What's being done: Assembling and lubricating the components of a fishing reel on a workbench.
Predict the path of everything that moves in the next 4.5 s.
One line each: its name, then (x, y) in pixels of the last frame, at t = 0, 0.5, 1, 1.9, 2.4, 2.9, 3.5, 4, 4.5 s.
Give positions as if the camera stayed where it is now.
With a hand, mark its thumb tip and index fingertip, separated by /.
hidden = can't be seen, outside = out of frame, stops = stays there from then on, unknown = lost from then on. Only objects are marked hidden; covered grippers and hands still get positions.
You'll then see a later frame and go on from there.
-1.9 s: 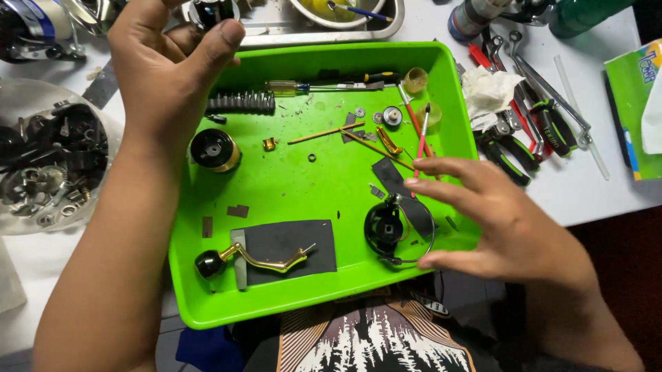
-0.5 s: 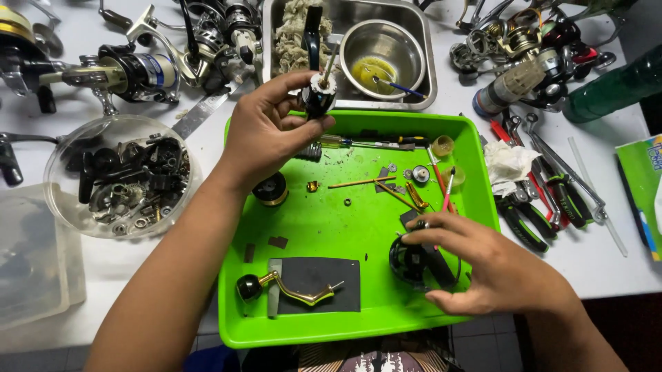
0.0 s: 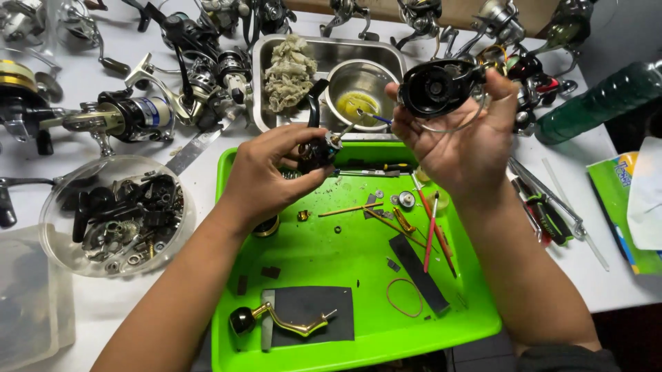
black fishing reel body: (316, 151) (323, 162) (322, 166) (322, 167) (327, 155) (326, 155) (318, 170) (312, 156) (259, 129)
black reel rotor with bail wire: (437, 89) (398, 121) (375, 137) (340, 159) (348, 154) (345, 158) (339, 173) (335, 165) (270, 105)
left hand: (328, 173)/(325, 133) (335, 181)/(332, 144) (335, 182)/(332, 149) (333, 188)/(338, 138) (333, 182)/(334, 146) (339, 185)/(335, 124) (339, 200)/(344, 144) (324, 179)/(327, 146) (267, 118)/(263, 108)
right hand: (490, 77)/(416, 77) (439, 95)/(383, 112) (420, 114)/(412, 137) (368, 196)/(371, 121) (376, 206)/(386, 100) (348, 189)/(353, 133) (344, 199)/(341, 146) (339, 202)/(350, 116) (353, 209)/(346, 198)

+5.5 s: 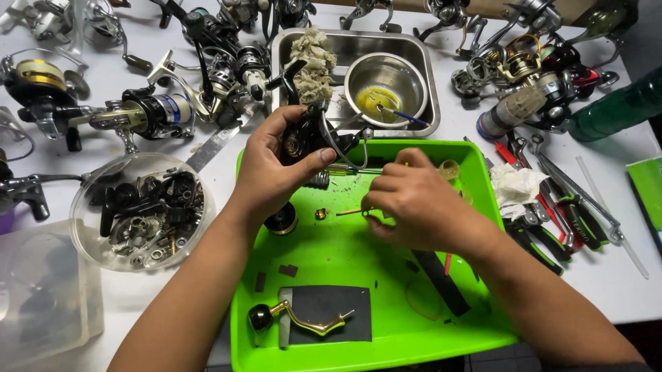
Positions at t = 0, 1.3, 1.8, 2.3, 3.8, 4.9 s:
black fishing reel body: (299, 143) (318, 162) stops
black reel rotor with bail wire: (324, 134) (349, 156) stops
left hand: (326, 153)/(311, 115) (352, 182)/(345, 136) (355, 186)/(354, 140) stops
right hand: (371, 216)/(375, 207) (364, 160)/(371, 155) (359, 167)/(375, 159) (361, 170)/(371, 156) (360, 168)/(372, 163) (361, 166)/(366, 160)

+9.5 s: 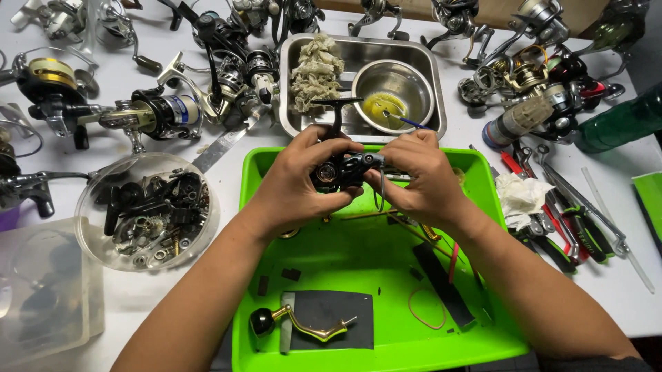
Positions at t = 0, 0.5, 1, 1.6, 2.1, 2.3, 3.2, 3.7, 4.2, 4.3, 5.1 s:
black fishing reel body: (326, 173) (325, 172) (326, 176) (325, 177) (326, 176) (326, 176) (278, 121) (275, 124) (273, 120) (273, 121) (283, 127)
black reel rotor with bail wire: (358, 166) (357, 165) (358, 172) (357, 172) (356, 172) (357, 171) (290, 104) (285, 104) stops
crumpled white tissue: (521, 197) (521, 197) (521, 197) (521, 197) (521, 197) (521, 197) (521, 197) (508, 196) (507, 192) (507, 192) (521, 189)
left hand: (350, 193)/(357, 148) (349, 191)/(354, 148) (353, 192)/(363, 152) (357, 189)/(358, 152) (355, 194)/(362, 153) (356, 193)/(362, 151) (284, 115)/(275, 90) (282, 114)/(274, 93) (280, 112)/(271, 89) (281, 112)/(272, 89) (278, 112)/(276, 101)
right hand: (365, 171)/(369, 168) (363, 169)/(369, 165) (363, 177)/(372, 167) (362, 178)/(372, 167) (362, 179)/(373, 169) (361, 176)/(374, 167) (479, 151)/(482, 129) (517, 204)/(517, 191) (515, 196)/(517, 193) (514, 194)/(519, 190) (514, 218)/(523, 205)

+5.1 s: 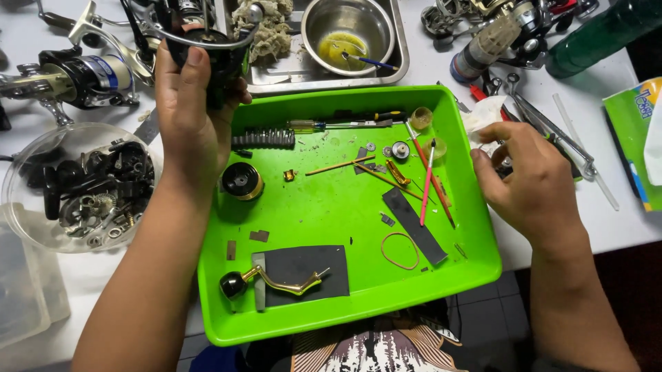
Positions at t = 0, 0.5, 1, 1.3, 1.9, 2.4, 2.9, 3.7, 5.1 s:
black fishing reel body: (212, 74) (194, 72) (210, 72) (216, 73) (231, 85) (248, 86) (243, 90) (231, 92) (253, 101)
black reel rotor with bail wire: (207, 41) (177, 28) (198, 33) (201, 38) (227, 60) (268, 80) (275, 84) (261, 84) (287, 113)
silver ring wrench: (514, 133) (514, 133) (514, 133) (514, 133) (514, 122) (566, 35) (355, 72) (328, 94) (372, 93)
left hand: (198, 55)/(200, 45) (179, 55)/(190, 53) (181, 59)/(224, 55) (189, 59)/(224, 47) (235, 84)/(223, 54) (278, 113)/(239, 65) (282, 116)/(246, 69) (279, 115)/(244, 66) (273, 114)/(274, 63)
right hand: (480, 151)/(487, 136) (523, 125)/(535, 125) (582, 121)/(575, 99) (539, 123)/(532, 122) (523, 125)/(520, 127) (570, 62)/(562, 46) (382, 103)/(360, 69) (350, 120)/(326, 89) (384, 108)/(367, 88)

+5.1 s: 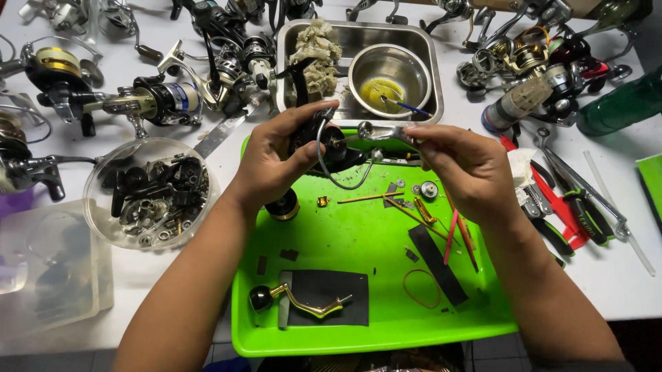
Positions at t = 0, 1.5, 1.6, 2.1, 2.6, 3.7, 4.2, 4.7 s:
black fishing reel body: (307, 134) (320, 174) (319, 174) (315, 163) (306, 155) (309, 165) (299, 140) (299, 127)
black reel rotor with bail wire: (334, 147) (323, 195) (323, 194) (322, 184) (323, 173) (316, 181) (309, 154) (313, 145)
silver ring wrench: (412, 137) (380, 181) (379, 181) (380, 176) (375, 175) (374, 187) (629, 107) (543, 173)
left hand: (323, 147)/(329, 104) (337, 153)/(352, 172) (338, 150)/(352, 168) (326, 141)/(347, 152) (312, 138)/(334, 137) (317, 145)/(342, 155) (293, 121)/(316, 123) (291, 112)/(321, 107)
right hand: (420, 150)/(407, 132) (382, 178)/(368, 173) (381, 177)/(368, 172) (385, 174)/(371, 168) (380, 177)/(365, 171) (378, 184)/(366, 180) (617, 135)/(605, 108) (541, 183)/(543, 170)

